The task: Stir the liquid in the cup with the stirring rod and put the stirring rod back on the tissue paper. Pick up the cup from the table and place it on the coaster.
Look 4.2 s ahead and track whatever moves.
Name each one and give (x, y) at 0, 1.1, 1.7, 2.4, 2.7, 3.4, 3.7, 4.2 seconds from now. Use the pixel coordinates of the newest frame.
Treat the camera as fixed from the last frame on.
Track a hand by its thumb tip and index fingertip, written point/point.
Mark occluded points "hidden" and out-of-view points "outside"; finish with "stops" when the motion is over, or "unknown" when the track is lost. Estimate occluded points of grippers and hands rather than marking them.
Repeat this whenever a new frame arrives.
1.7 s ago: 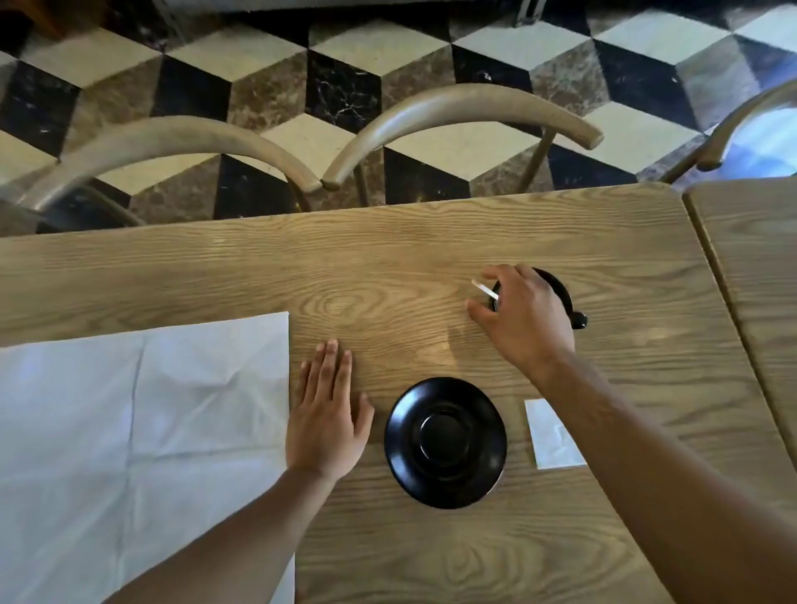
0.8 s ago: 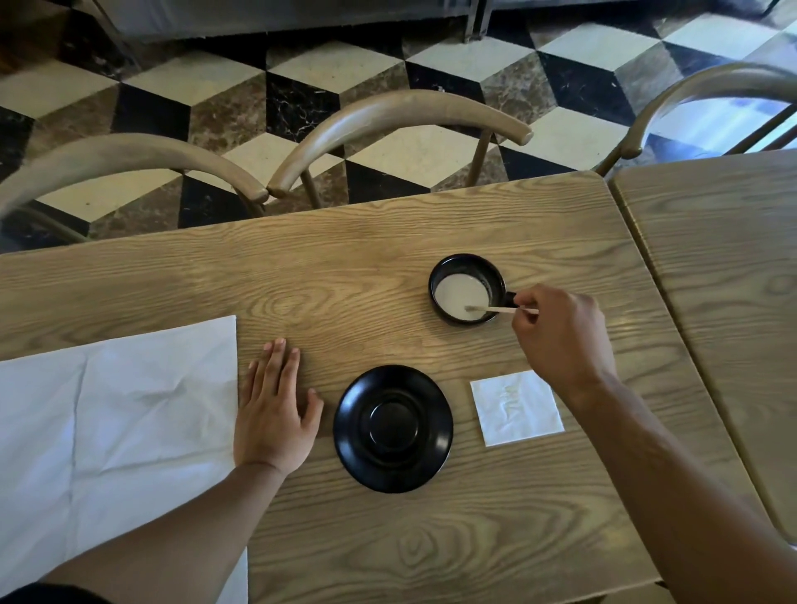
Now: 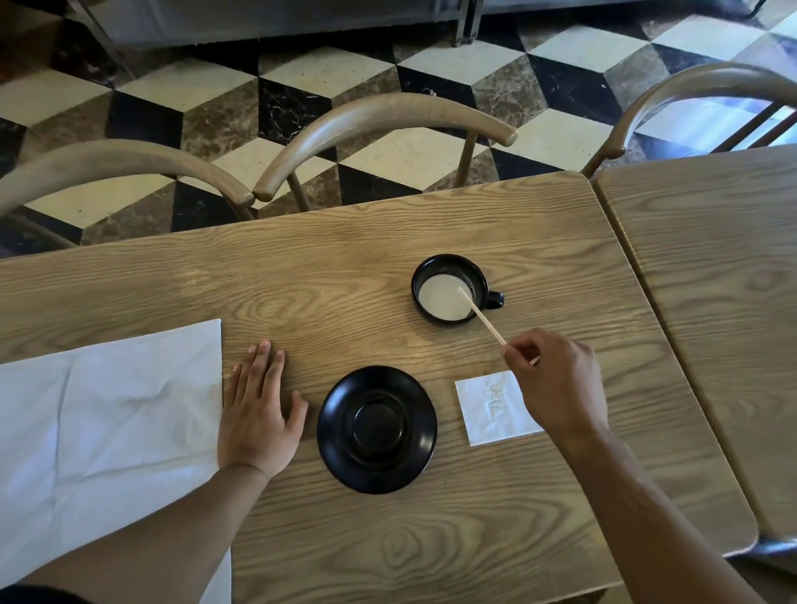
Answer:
wooden stirring rod: (487, 323) (512, 445) stops
black cup with handle: (450, 290) (450, 290) (450, 290) (450, 290) (449, 289) (436, 295) (414, 316) (384, 389)
right hand: (510, 348)/(508, 354) (531, 487)/(526, 486) (526, 482)/(529, 492) (516, 293)/(501, 287) (498, 284)/(486, 297) (478, 302)/(472, 330) (461, 320)/(454, 351) (435, 382)/(434, 418)

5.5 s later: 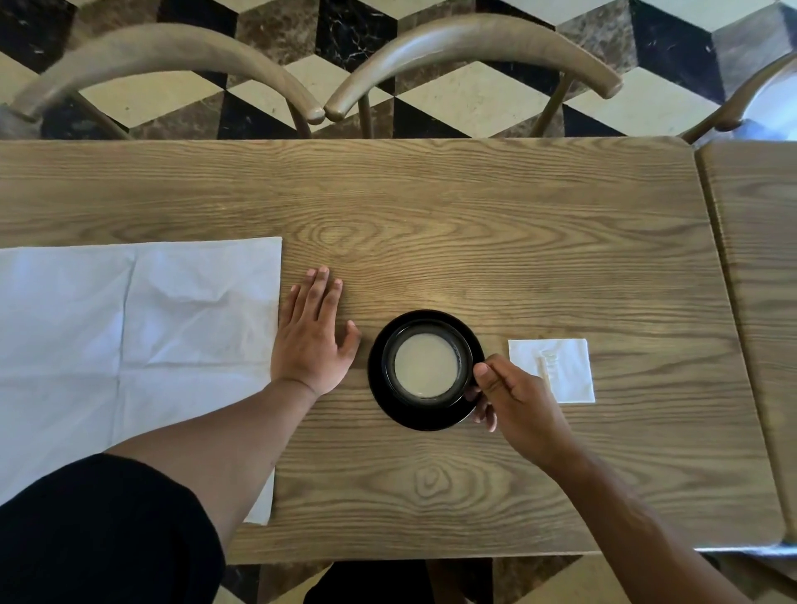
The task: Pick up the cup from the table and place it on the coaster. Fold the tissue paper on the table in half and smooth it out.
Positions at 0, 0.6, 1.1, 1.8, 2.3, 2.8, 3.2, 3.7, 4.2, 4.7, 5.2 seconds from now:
left hand: (347, 320)/(331, 282) (347, 321)/(331, 282) (346, 321)/(331, 281) (348, 321)/(330, 282) (346, 333)/(328, 299) (362, 511)/(339, 453) outside outside (119, 567)/(120, 580) (40, 434)/(29, 455) (68, 316)/(70, 287)
right hand: (477, 363)/(476, 391) (483, 358)/(489, 386) (482, 351)/(491, 381) (508, 365)/(493, 360) (474, 466)/(474, 413) (462, 538)/(462, 471) outside outside (198, 540)/(220, 534) (144, 423)/(152, 436) (104, 310)/(114, 294)

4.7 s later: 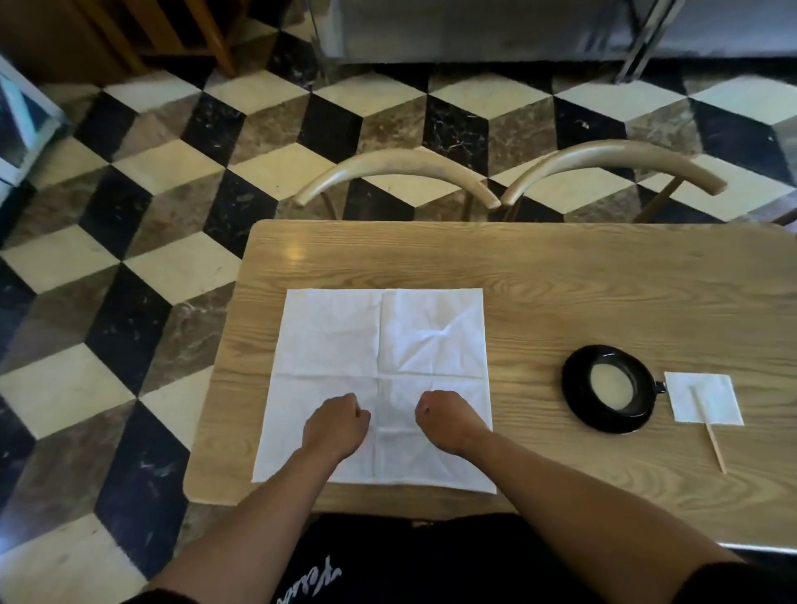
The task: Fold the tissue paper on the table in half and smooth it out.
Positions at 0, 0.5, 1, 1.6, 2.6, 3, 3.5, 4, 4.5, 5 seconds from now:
left hand: (358, 409)/(352, 422) (344, 335)/(340, 316) (323, 322)/(315, 298) (326, 322)/(314, 293) (326, 364)/(315, 330) (321, 386)/(309, 355) (321, 392)/(307, 358) (317, 426)/(303, 391) (317, 429)/(304, 393) (309, 375)/(300, 353)
right hand: (426, 406)/(425, 418) (378, 332)/(379, 322) (334, 325)/(346, 303) (439, 314)/(462, 290) (442, 350)/(464, 324) (331, 382)/(344, 351) (443, 395)/(469, 365) (332, 428)/(352, 393) (443, 434)/(467, 398) (460, 369)/(468, 349)

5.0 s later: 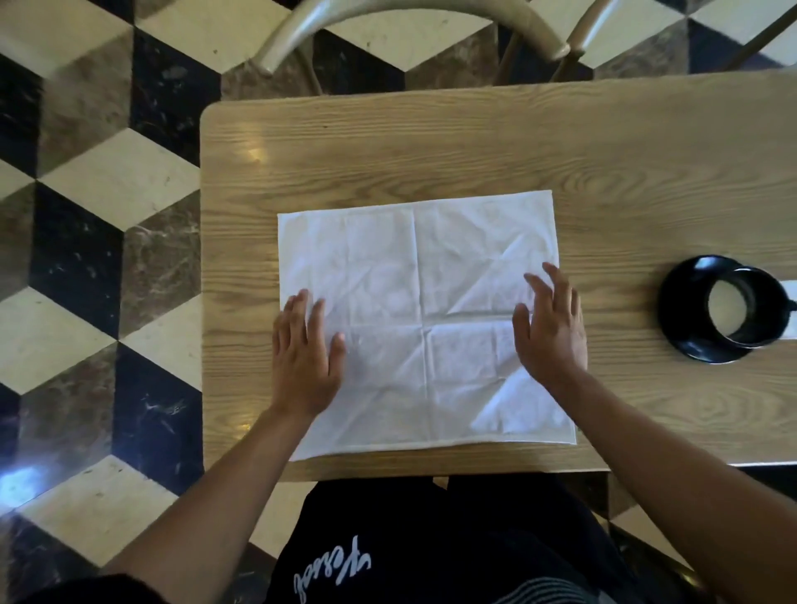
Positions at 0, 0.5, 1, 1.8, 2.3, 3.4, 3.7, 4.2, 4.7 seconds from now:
large white cloth-like tissue napkin: (422, 325) (423, 326) (423, 325) (423, 262) (423, 301) (419, 319) stops
left hand: (334, 329)/(314, 299) (305, 252)/(305, 213) (287, 233)/(287, 236) (235, 151)/(239, 162) (260, 310)/(256, 297) (286, 376)/(279, 376) (289, 379)/(281, 381) (290, 377)/(269, 370) (323, 318)/(307, 283)
right hand: (526, 302)/(534, 275) (537, 227)/(524, 190) (539, 214)/(535, 201) (599, 137)/(590, 147) (592, 280)/(586, 275) (559, 367)/(563, 366) (558, 368)/(564, 366) (562, 365)/(573, 349) (332, 319)/(331, 286)

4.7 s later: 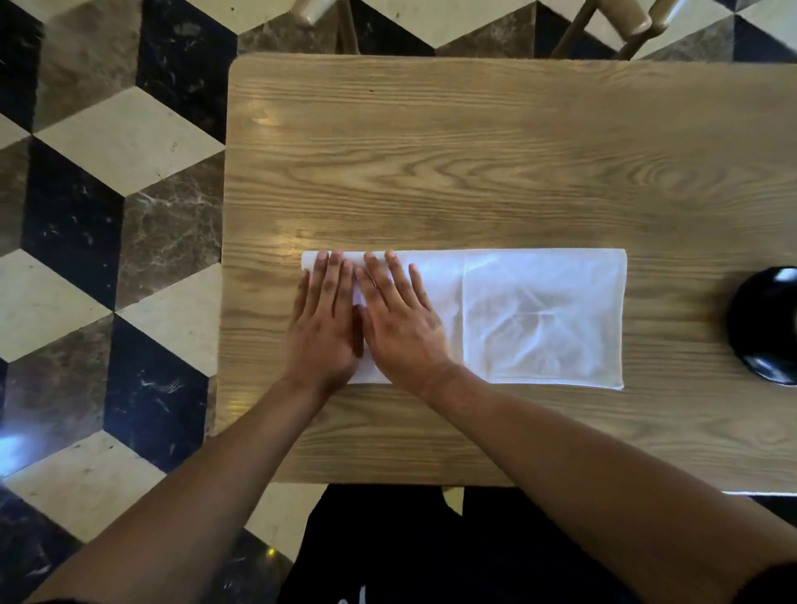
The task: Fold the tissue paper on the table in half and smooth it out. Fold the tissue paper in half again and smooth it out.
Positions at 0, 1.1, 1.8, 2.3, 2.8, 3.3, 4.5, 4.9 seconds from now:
large white cloth-like tissue napkin: (463, 316) (463, 316) (463, 316) (463, 316) (463, 316) (463, 316) (516, 318) (547, 256)
left hand: (357, 305)/(340, 264) (356, 310)/(326, 257) (354, 307)/(325, 255) (368, 312)/(343, 261) (377, 333)/(361, 278) (433, 324)/(425, 286) (610, 256)/(613, 255) (617, 79)/(592, 102)
right hand: (368, 307)/(368, 270) (523, 284)/(562, 245) (541, 294)/(578, 249) (505, 315)/(538, 273) (548, 328)/(580, 281) (615, 319)/(638, 294) (619, 324)/(624, 330) (709, 184)/(711, 208)

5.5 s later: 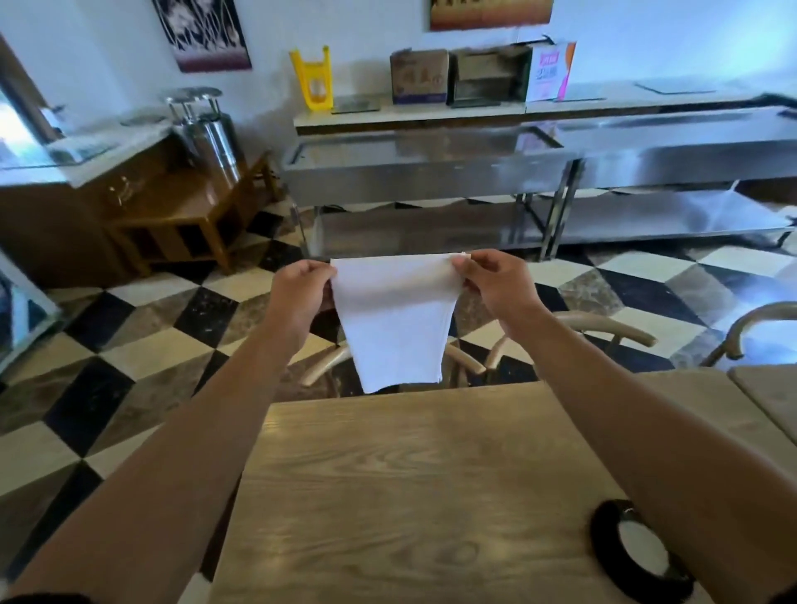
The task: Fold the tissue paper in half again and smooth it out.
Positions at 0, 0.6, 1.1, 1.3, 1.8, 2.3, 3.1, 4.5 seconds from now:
large white cloth-like tissue napkin: (398, 318) (402, 521) outside (401, 584) (403, 560) (404, 558) stops
left hand: (332, 273)/(339, 276) (350, 587)/(349, 600) outside (348, 577)/(349, 592) (355, 505)/(355, 518) (356, 501)/(353, 510) (358, 490)/(361, 487) (382, 548)/(372, 503)
right hand: (455, 261)/(455, 267) (466, 559)/(475, 568) outside (450, 563)/(451, 569) (440, 502)/(443, 513) (441, 494)/(446, 502) (446, 491)/(451, 489) (416, 531)/(433, 492)

